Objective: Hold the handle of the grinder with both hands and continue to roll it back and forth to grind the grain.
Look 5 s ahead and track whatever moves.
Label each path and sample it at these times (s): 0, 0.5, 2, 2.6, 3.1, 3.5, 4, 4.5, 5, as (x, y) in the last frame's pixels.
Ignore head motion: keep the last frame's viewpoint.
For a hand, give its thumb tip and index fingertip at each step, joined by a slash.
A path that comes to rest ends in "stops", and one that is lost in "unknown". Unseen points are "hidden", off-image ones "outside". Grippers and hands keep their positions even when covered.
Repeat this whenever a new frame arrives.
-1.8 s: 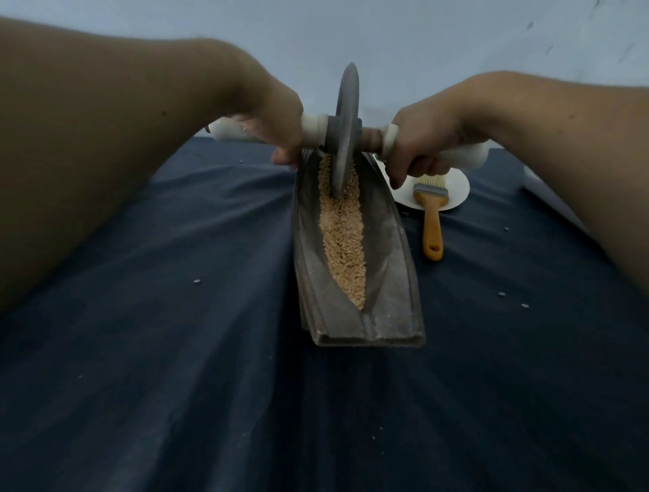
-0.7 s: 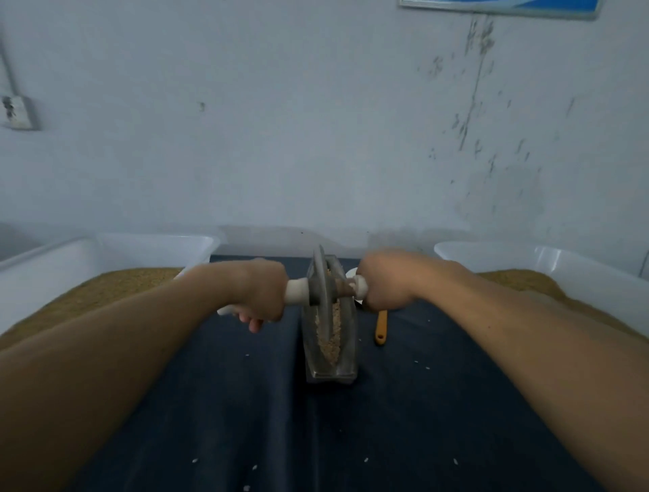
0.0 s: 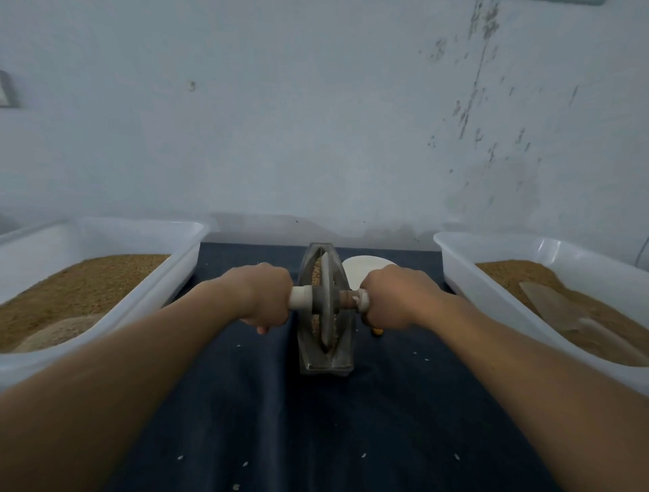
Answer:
metal grinding wheel with wrapped handles: (327, 299) (327, 280) (328, 264) (330, 291) (326, 267) (331, 292) (327, 281) (327, 269) (328, 268)
left hand: (270, 320)/(268, 314) (289, 290)/(281, 281) (291, 274)/(287, 268) (283, 298)/(277, 291) (284, 266)/(281, 265) (281, 305)/(270, 299) (290, 298)/(280, 289) (293, 279)/(286, 273) (289, 265)/(284, 266)
right hand: (373, 316)/(377, 313) (359, 295)/(367, 294) (355, 274)/(365, 277) (367, 311)/(372, 306) (363, 272)/(366, 273) (373, 323)/(380, 314) (367, 305)/(376, 300) (363, 287)/(369, 286) (358, 268)/(362, 272)

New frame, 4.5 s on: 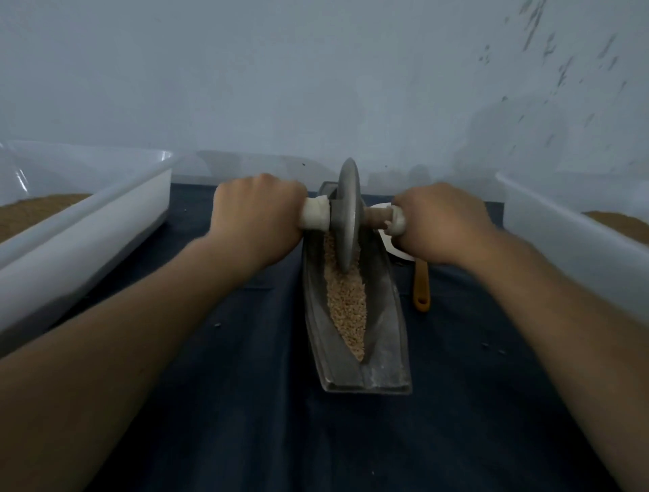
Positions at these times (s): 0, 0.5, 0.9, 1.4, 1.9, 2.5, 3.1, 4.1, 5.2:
metal grinding wheel with wrapped handles: (348, 215) (349, 214) (344, 231) (344, 240) (345, 223) (360, 258) (352, 239) (361, 266) (347, 221)
left hand: (298, 229)/(288, 220) (293, 209)/(285, 209) (291, 253)/(276, 245) (285, 257)/(282, 243) (285, 226)/(279, 222) (285, 280)/(267, 255) (290, 240)/(287, 231) (267, 274)/(262, 257) (287, 221)/(284, 219)
right hand: (399, 243)/(409, 242) (391, 216)/(398, 221) (395, 249)/(409, 244) (403, 252)/(414, 250) (392, 236)/(406, 236) (417, 281)/(435, 272) (393, 255)/(416, 254) (423, 290)/(450, 281) (393, 234)/(407, 233)

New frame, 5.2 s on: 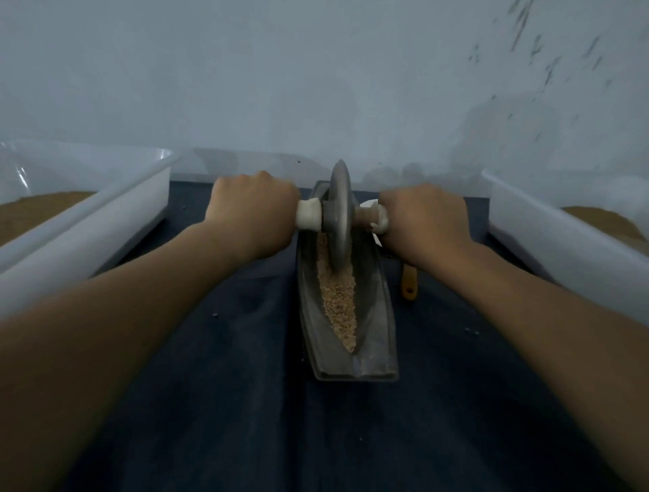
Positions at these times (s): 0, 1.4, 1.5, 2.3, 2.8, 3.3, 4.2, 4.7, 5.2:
metal grinding wheel with wrapped handles: (340, 216) (333, 216) (341, 236) (353, 253) (343, 215) (335, 216) (339, 211) (344, 227) (344, 226)
left hand: (283, 216)/(280, 214) (283, 219)/(274, 216) (279, 238)/(268, 233) (272, 252)/(258, 240) (284, 209)/(278, 203) (286, 221)/(276, 214) (288, 214)/(278, 208) (283, 221)/(271, 219) (281, 222)/(276, 221)
right hand: (383, 228)/(396, 227) (386, 224)/(396, 225) (398, 245)/(414, 243) (408, 271)/(425, 272) (389, 232)/(404, 233) (388, 224)/(402, 227) (391, 223)/(400, 225) (393, 237)/(411, 243) (396, 250)/(406, 243)

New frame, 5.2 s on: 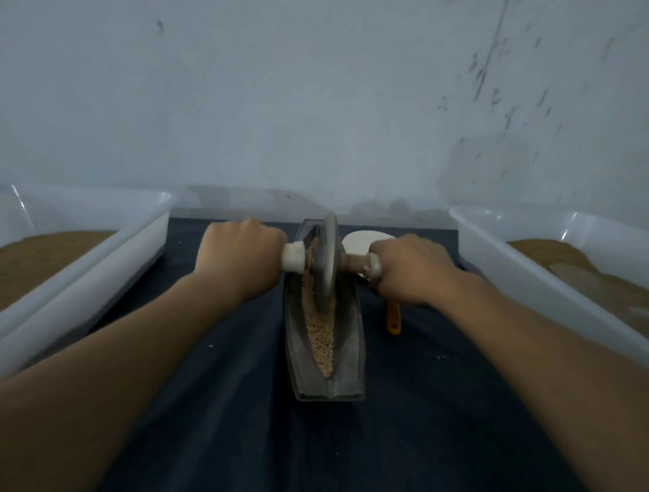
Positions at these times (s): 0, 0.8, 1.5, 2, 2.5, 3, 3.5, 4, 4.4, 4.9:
metal grinding wheel with wrapped handles: (328, 262) (329, 295) (322, 297) (329, 298) (324, 299) (325, 294) (332, 294) (327, 277) (320, 251) (320, 259)
left hand: (271, 259)/(266, 258) (259, 297)/(251, 292) (257, 313)/(240, 308) (254, 303)/(244, 302) (246, 302)/(235, 304) (242, 297)/(228, 304) (245, 296)/(240, 300) (258, 273)/(252, 276) (267, 256)/(257, 258) (265, 262)/(255, 265)
right hand: (374, 282)/(383, 275) (394, 302)/(400, 305) (397, 294)/(393, 296) (392, 298)/(399, 301) (401, 295)/(399, 292) (404, 295)/(411, 300) (397, 296)/(405, 298) (383, 283)/(398, 289) (372, 257)/(382, 258) (372, 266)/(381, 264)

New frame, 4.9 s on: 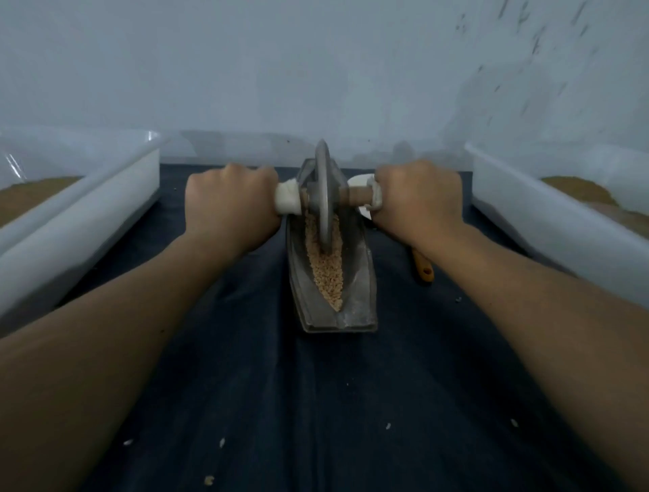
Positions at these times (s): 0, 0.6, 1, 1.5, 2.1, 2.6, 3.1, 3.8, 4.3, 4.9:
metal grinding wheel with wrapped handles: (323, 197) (340, 229) (328, 191) (328, 233) (323, 204) (331, 190) (335, 233) (332, 223) (326, 192) (335, 212)
left hand: (265, 202)/(254, 204) (253, 228)/(249, 219) (276, 188)/(267, 189) (261, 239)/(247, 231) (269, 213)/(258, 210) (270, 190)/(268, 188) (259, 246)/(245, 228) (270, 228)/(254, 219) (270, 193)/(267, 193) (264, 203)/(260, 203)
right hand: (379, 204)/(389, 202) (397, 242)/(414, 242) (375, 204)/(391, 203) (393, 229)/(417, 231) (379, 212)/(393, 212) (376, 203)/(391, 203) (394, 241)/(418, 242) (389, 230)/(411, 230) (374, 207)/(385, 202) (381, 223)/(400, 223)

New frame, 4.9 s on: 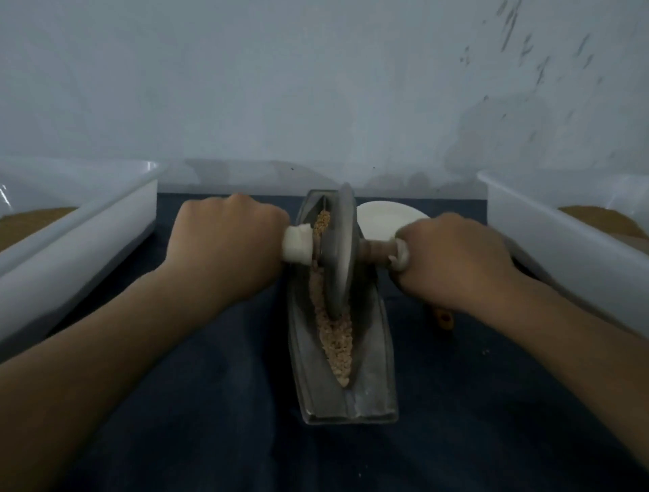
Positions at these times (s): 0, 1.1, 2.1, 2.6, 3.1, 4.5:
metal grinding wheel with wrapped handles: (342, 250) (330, 252) (350, 271) (340, 252) (322, 219) (334, 225)
left hand: (264, 240)/(259, 241) (267, 255)/(252, 255) (253, 280)/(236, 266) (264, 260)/(255, 250) (276, 222)/(267, 227) (270, 227)/(263, 228)
right hand: (392, 261)/(413, 262) (396, 257)/(415, 260) (410, 284)/(437, 286) (396, 266)/(418, 268) (374, 222)/(379, 219) (380, 235)/(395, 236)

